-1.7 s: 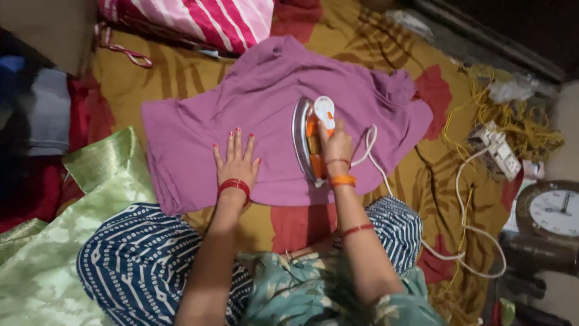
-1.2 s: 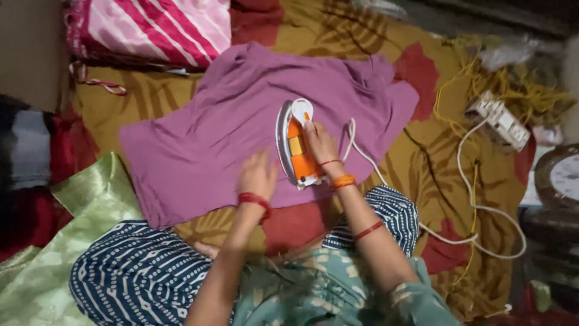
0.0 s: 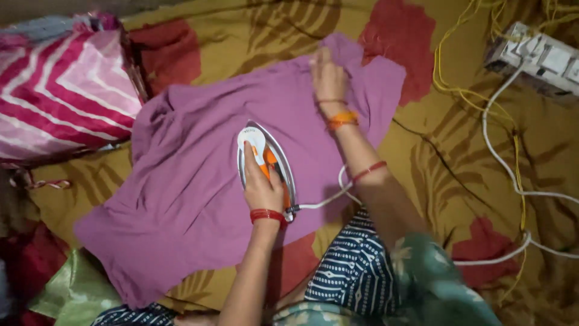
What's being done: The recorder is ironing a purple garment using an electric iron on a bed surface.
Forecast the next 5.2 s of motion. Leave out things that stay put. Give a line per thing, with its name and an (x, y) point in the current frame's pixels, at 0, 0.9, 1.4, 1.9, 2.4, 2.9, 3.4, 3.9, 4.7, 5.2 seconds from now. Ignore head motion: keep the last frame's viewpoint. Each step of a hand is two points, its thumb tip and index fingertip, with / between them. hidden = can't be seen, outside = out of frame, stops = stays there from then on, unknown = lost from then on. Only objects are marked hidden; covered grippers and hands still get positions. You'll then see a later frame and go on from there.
orange and white electric iron: (266, 170) (274, 181) (272, 158) (289, 181) (297, 158) (301, 168) (304, 178) (302, 162) (300, 172) (298, 170)
left hand: (271, 168)/(243, 142) (275, 181)/(257, 153) (273, 153)/(254, 123) (288, 175)/(269, 147) (297, 151)/(275, 127) (304, 158)/(279, 130) (305, 172)/(284, 149) (304, 152)/(279, 127) (301, 163)/(276, 143) (231, 212)/(212, 198)
right hand: (312, 59)/(320, 59) (309, 138)/(310, 108) (308, 143)/(310, 110) (326, 162)/(325, 122) (343, 150)/(325, 123) (349, 145)/(328, 118) (339, 138)/(325, 117) (334, 140)/(323, 122) (311, 142)/(308, 130) (294, 160)/(301, 142)

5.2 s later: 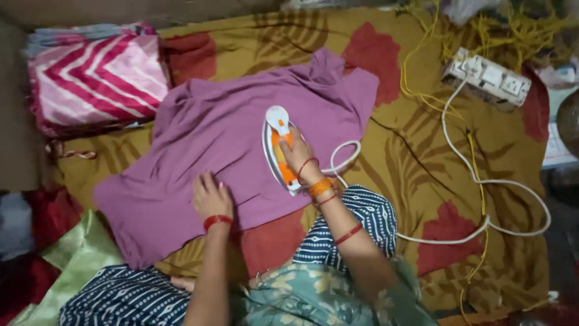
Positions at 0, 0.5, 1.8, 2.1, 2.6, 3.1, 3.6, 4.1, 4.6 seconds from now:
orange and white electric iron: (284, 150) (281, 155) (254, 156) (247, 161) (233, 188) (228, 175) (214, 194) (212, 196) (213, 200)
left hand: (222, 184)/(207, 171) (208, 202)/(195, 185) (208, 205)/(193, 188) (209, 206)/(193, 189) (191, 201)/(164, 190) (190, 199)/(166, 186) (191, 199)/(165, 189) (200, 221)/(163, 192) (206, 221)/(167, 192)
right hand: (281, 140)/(288, 128) (277, 144)/(293, 139) (250, 144)/(265, 136) (241, 149)/(254, 138) (227, 182)/(237, 168) (225, 169)/(228, 154) (215, 190)/(214, 175) (215, 195)/(211, 177) (214, 196)/(212, 180)

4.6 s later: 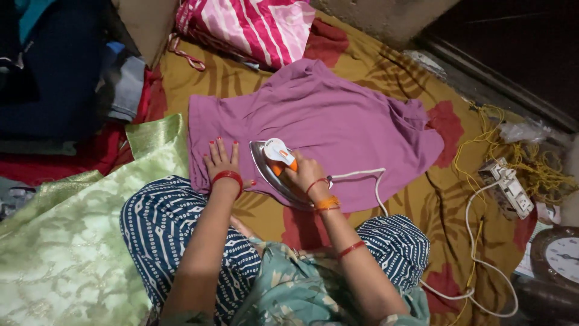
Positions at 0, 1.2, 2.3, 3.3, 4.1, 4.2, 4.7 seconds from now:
orange and white electric iron: (282, 171) (279, 163) (300, 163) (316, 165) (329, 161) (332, 167) (347, 162)
left hand: (254, 185)/(234, 141) (254, 178)/(242, 142) (257, 176)/(252, 148) stops
right hand: (286, 168)/(292, 154) (282, 157)/(290, 148) (305, 159)/(313, 152) (322, 159)/(332, 153) (335, 152)/(345, 146) (339, 160)/(348, 155) (353, 155)/(364, 155)

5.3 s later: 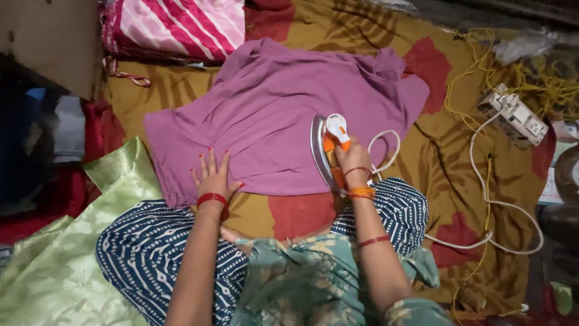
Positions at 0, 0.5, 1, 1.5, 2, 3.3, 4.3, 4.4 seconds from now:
orange and white electric iron: (333, 154) (341, 129) (341, 159) (345, 131) (332, 163) (324, 140) (312, 145) (310, 149)
left hand: (242, 186)/(227, 152) (245, 187)/(230, 156) (261, 182)/(253, 161) (256, 183)/(243, 158) (257, 184)/(244, 159) (249, 185)/(222, 160) stops
right hand: (337, 144)/(347, 139) (346, 120)/(354, 117) (348, 152)/(356, 147) (351, 124)/(360, 120) (339, 161)/(347, 151) (329, 133)/(335, 124) (320, 139)/(325, 129) (321, 142)/(323, 130)

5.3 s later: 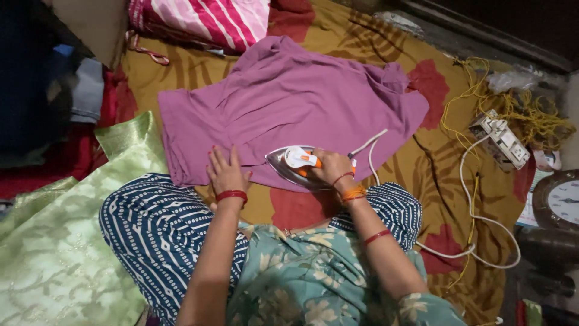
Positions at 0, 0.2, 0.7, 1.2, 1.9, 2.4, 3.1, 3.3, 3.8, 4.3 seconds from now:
orange and white electric iron: (306, 168) (309, 180) (302, 176) (298, 189) (291, 183) (295, 175) (317, 172) (320, 163) (329, 164) (332, 151)
left hand: (251, 172)/(232, 145) (249, 174)/(224, 146) (250, 176)/(225, 146) (249, 176)/(224, 146) (248, 177)/(228, 148) (247, 178)/(227, 149) (248, 180)/(229, 151) (249, 180)/(230, 151) (264, 179)/(259, 151) (264, 178)/(260, 151)
right hand: (311, 165)/(315, 157) (309, 187)/(312, 172) (295, 181)/(304, 164) (291, 198)/(303, 183) (284, 190)/(296, 174) (289, 182)/(306, 169) (312, 179)/(327, 168) (316, 163)/(330, 154) (327, 167)/(341, 157) (333, 142)/(349, 144)

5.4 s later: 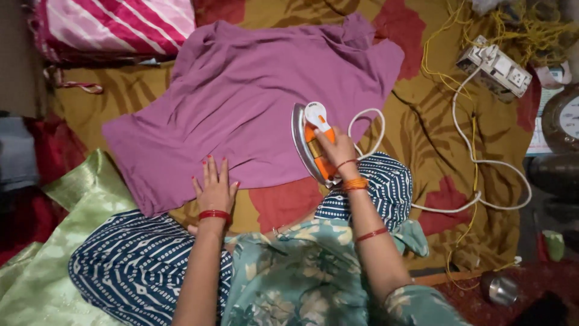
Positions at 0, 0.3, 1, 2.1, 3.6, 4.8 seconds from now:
orange and white electric iron: (314, 144) (317, 129) (317, 146) (335, 117) (346, 126) (332, 110)
left hand: (238, 183)/(223, 159) (239, 184)/(224, 159) (256, 169)/(251, 147) (277, 167)/(274, 140) (275, 168)/(271, 140) (276, 173)/(270, 143)
right hand: (316, 131)/(323, 134) (319, 114)/(327, 116) (317, 129)/(320, 132) (339, 97)/(339, 98) (355, 105)/(350, 110) (332, 90)/(339, 93)

